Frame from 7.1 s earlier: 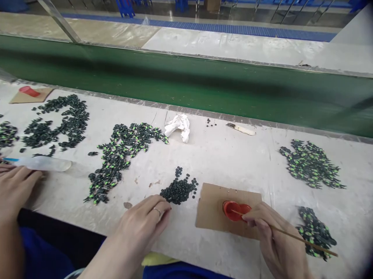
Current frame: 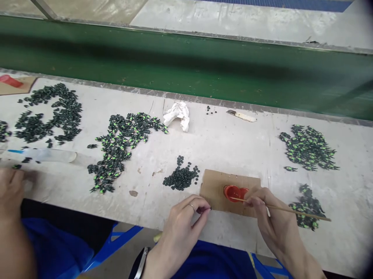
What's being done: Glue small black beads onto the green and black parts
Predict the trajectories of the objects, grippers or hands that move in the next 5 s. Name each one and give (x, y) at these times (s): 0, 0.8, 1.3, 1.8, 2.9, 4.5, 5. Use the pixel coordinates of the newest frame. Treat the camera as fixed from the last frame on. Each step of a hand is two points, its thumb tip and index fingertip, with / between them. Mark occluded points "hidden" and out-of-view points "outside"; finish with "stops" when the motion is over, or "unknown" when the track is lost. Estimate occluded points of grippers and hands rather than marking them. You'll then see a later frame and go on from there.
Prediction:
thin wooden glue stick: (280, 208) (305, 236) (317, 256) (336, 260) (314, 254) hidden (317, 188)
small black bead: (210, 208) (231, 218) (231, 220) (220, 212) (245, 248) (262, 251) hidden
green and black part: hidden hidden hidden (293, 225) (253, 250) (268, 255) (287, 170)
left hand: (204, 210)/(212, 214) (233, 215)/(230, 221) (232, 217)/(227, 220) (221, 210)/(217, 216) (247, 246)/(245, 253) (269, 251)/(259, 256) (228, 208)/(226, 211)
right hand: (251, 196)/(249, 208) (284, 230)/(281, 237) (292, 239)/(278, 250) (314, 241)/(301, 227) (258, 265)/(262, 255) unknown

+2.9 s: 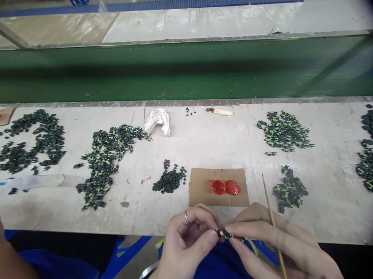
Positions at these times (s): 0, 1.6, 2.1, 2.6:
thin wooden glue stick: (274, 226) hidden (292, 167) hidden
small black bead: (219, 233) (233, 233) hidden hidden
green and black part: (226, 234) (238, 235) (266, 155) hidden
left hand: (219, 231)/(219, 238) (236, 232)/(232, 238) (207, 200)/(207, 204) (156, 143)/(154, 138)

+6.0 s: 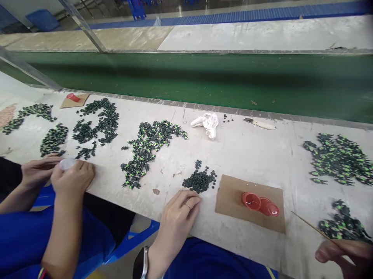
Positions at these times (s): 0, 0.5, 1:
left hand: (195, 200)/(202, 202) (196, 197)/(196, 186) (81, 156)/(121, 160)

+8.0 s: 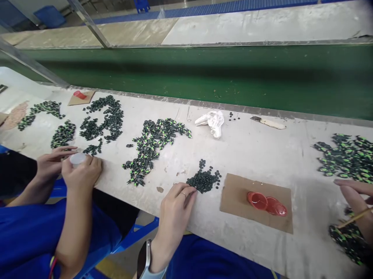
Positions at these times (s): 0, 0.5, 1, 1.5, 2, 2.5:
thin wooden glue stick: hidden hidden (323, 219) (319, 221) (322, 225) (333, 228)
small black bead: hidden hidden hidden hidden (230, 218) (238, 215)
left hand: (192, 192)/(196, 192) (189, 197)/(194, 198) (190, 196)/(193, 200) (190, 194)/(196, 203) (224, 216)/(231, 221) (230, 216)/(240, 219)

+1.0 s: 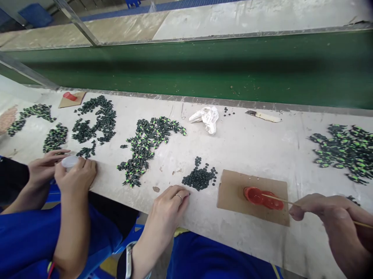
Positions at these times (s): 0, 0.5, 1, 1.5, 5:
thin wooden glue stick: (318, 211) (314, 213) (316, 217) (327, 220) hidden
small black bead: hidden hidden (226, 215) (235, 211) (272, 257)
left hand: (186, 194)/(189, 198) (186, 192)/(192, 201) (220, 212)/(227, 217) (227, 212)/(236, 214) (267, 250)/(275, 262)
right hand: (319, 207)/(302, 214) (276, 197)/(274, 210) (277, 196)/(274, 208) (286, 199)/(277, 214) unknown

